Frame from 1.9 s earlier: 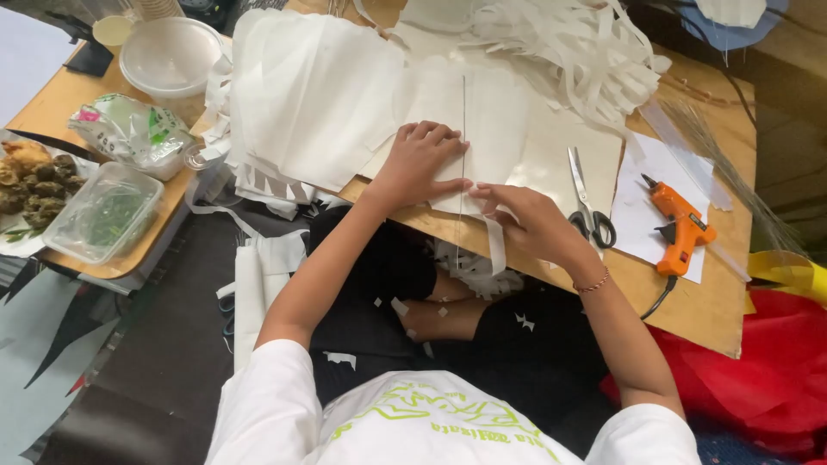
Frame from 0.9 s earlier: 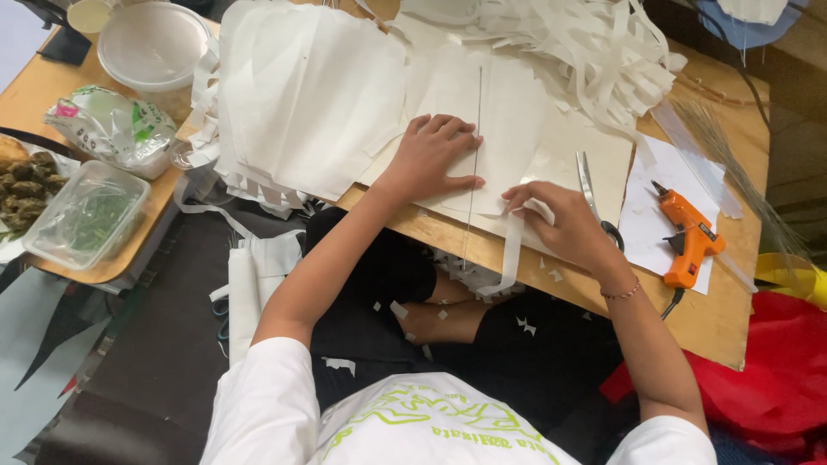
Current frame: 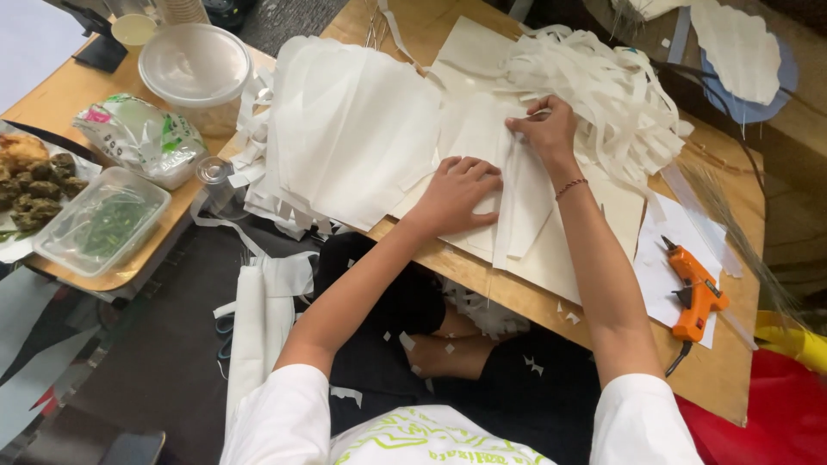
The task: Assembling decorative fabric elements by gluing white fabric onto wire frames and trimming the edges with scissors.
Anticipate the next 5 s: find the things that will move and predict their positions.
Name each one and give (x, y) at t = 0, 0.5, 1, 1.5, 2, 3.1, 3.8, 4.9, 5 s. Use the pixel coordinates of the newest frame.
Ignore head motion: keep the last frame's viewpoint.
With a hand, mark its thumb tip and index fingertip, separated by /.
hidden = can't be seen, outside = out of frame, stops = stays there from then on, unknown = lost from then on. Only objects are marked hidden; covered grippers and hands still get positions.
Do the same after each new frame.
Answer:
left hand: (499, 214)/(499, 188) (497, 214)/(499, 189) (497, 214)/(500, 188) (497, 215)/(499, 189) (497, 214)/(500, 189) (491, 215)/(495, 188) (491, 199)/(498, 187) (509, 166)/(505, 132) (510, 167)/(504, 134)
right hand: (505, 121)/(530, 116) (504, 126)/(535, 125) (502, 124)/(538, 118) (512, 118)/(539, 118) (507, 123)/(534, 116) (501, 210)/(514, 180) (513, 236)/(499, 217) (492, 232)/(492, 227) (492, 235)/(491, 228)

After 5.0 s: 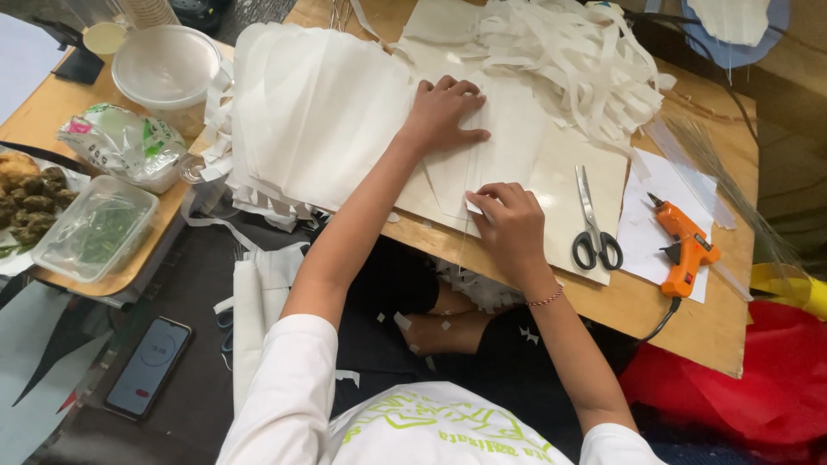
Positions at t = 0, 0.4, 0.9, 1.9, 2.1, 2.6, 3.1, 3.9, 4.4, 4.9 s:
left hand: (489, 136)/(482, 102) (489, 136)/(482, 101) (487, 150)/(486, 102) (491, 139)/(486, 103) (483, 135)/(485, 100) (485, 145)/(486, 100) (486, 146)/(485, 100) (487, 147)/(485, 100) (483, 142)/(486, 100) (484, 153)/(486, 100)
right hand: (473, 205)/(471, 198) (468, 207)/(469, 199) (482, 208)/(474, 198) (479, 213)/(477, 199) (481, 213)/(475, 201) (481, 214)/(470, 201) (467, 223)/(464, 207) (475, 221)/(473, 212) (476, 223)/(473, 214) (472, 231)/(468, 220)

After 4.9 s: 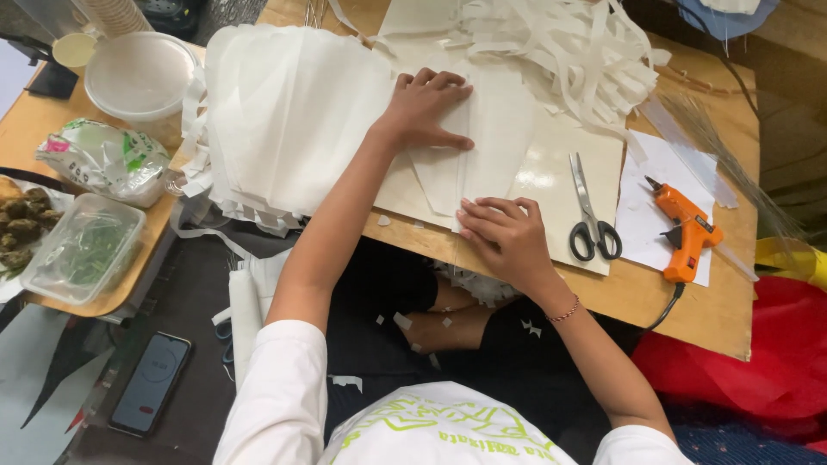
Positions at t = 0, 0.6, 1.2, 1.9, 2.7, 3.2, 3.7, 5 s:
narrow white fabric strip: (463, 158) (464, 151) (463, 148) (509, 74) (485, 11) (485, 11) hidden hidden
orange hot glue gun: (687, 226) (687, 226) (687, 226) (687, 226) (687, 226) (687, 226) (684, 219) (624, 103)
left hand: (471, 147)/(470, 90) (470, 132)/(470, 89) (467, 129)/(469, 84) (453, 90)/(470, 96) (476, 136)/(468, 77) (474, 135)/(471, 80) (470, 134)/(468, 81) (473, 140)/(471, 82)
right hand: (462, 229)/(458, 219) (463, 231)/(459, 222) (463, 229)/(458, 223) (542, 53)/(539, 49) outside (611, 59)/(601, 32) (673, 227)/(693, 256) (610, 120)/(600, 101)

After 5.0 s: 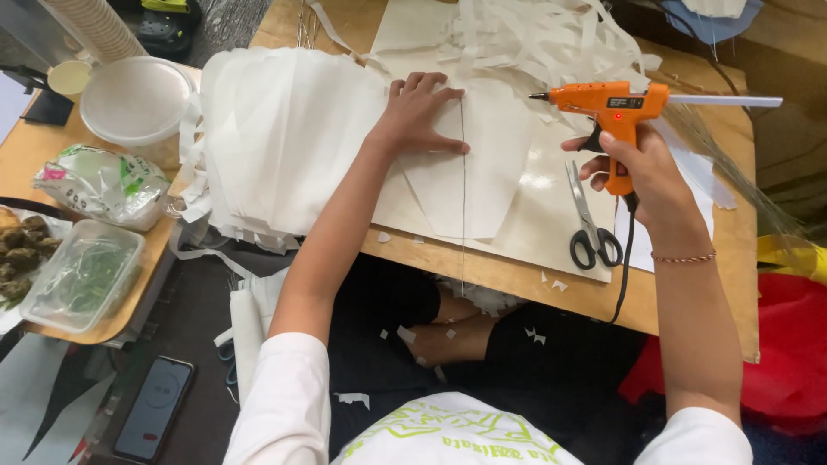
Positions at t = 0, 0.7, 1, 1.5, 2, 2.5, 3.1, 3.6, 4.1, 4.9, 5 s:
orange hot glue gun: (612, 114) (530, 94) (522, 89) (512, 91) (508, 88) (511, 89) (507, 94) (505, 100) (503, 106) (510, 114) (507, 117)
left hand: (465, 153)/(461, 95) (471, 153)/(463, 94) (469, 153)/(462, 95) (468, 153)/(460, 95) (469, 153)/(461, 94) (469, 152)/(461, 94) (470, 155)/(462, 94) (468, 162)/(461, 93) (468, 164)/(461, 93) (468, 172)/(462, 93) (468, 172)/(462, 92)
right hand: (600, 131)/(589, 111) (516, 111)/(529, 95) (510, 111)/(525, 100) (502, 115)/(518, 99) (503, 113)/(514, 95) (506, 112)/(520, 97) (501, 117)/(516, 95) (497, 126)/(517, 95) (497, 136)/(518, 105) (502, 145)/(522, 114) (501, 150)/(521, 118)

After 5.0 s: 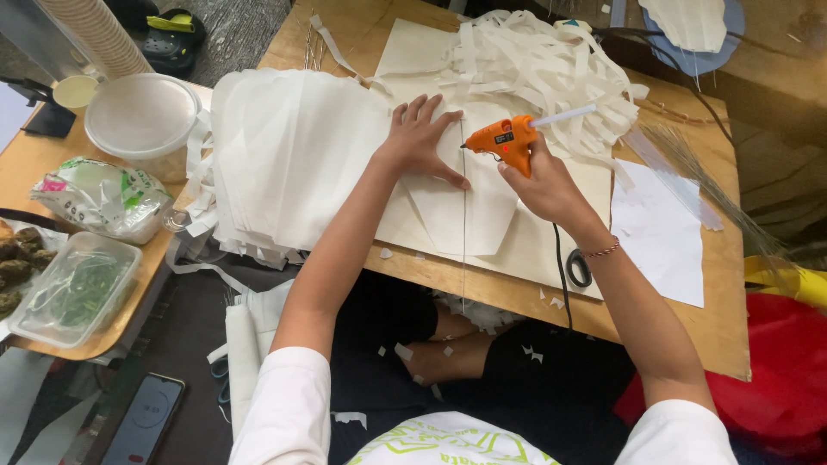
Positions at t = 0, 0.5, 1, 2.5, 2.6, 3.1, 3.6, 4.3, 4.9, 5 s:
orange hot glue gun: (508, 139) (517, 129) (510, 129) (512, 145) (511, 145) (511, 156) (508, 163) (515, 162) (508, 159) (507, 160)
right hand: (502, 171)/(520, 141) (515, 155)/(524, 132) (507, 154)/(518, 129) (509, 171)/(522, 145) (505, 173)/(518, 149) (510, 186)/(523, 158) (512, 195)/(524, 164) (510, 190)/(523, 161) stops

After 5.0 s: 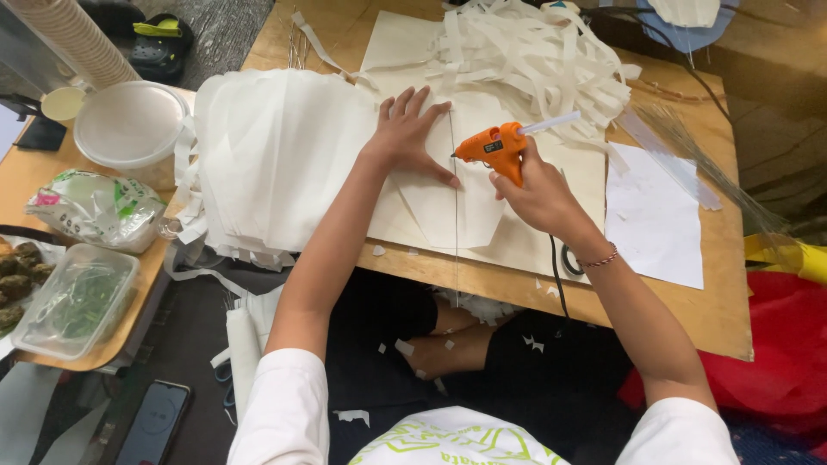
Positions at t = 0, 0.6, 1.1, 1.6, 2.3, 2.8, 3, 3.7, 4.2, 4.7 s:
orange hot glue gun: (496, 150) (499, 150) (496, 150) (496, 149) (493, 156) (496, 160) (503, 164) (498, 167) (515, 173) (661, 178)
left hand: (460, 189)/(451, 106) (460, 189)/(451, 106) (460, 189)/(450, 104) (460, 189)/(450, 104) (456, 188)/(448, 103) (456, 189)/(447, 102) (457, 190)/(448, 103) (455, 184)/(447, 103) (459, 164)/(447, 103) (458, 131)/(446, 104)
right hand: (498, 179)/(507, 150) (501, 179)/(511, 150) (495, 180)/(506, 154) (496, 177)/(509, 148) (493, 180)/(507, 162) (495, 185)/(508, 162) (503, 188)/(516, 171) (497, 193)/(510, 170) (511, 200)/(517, 164) (640, 197)/(639, 182)

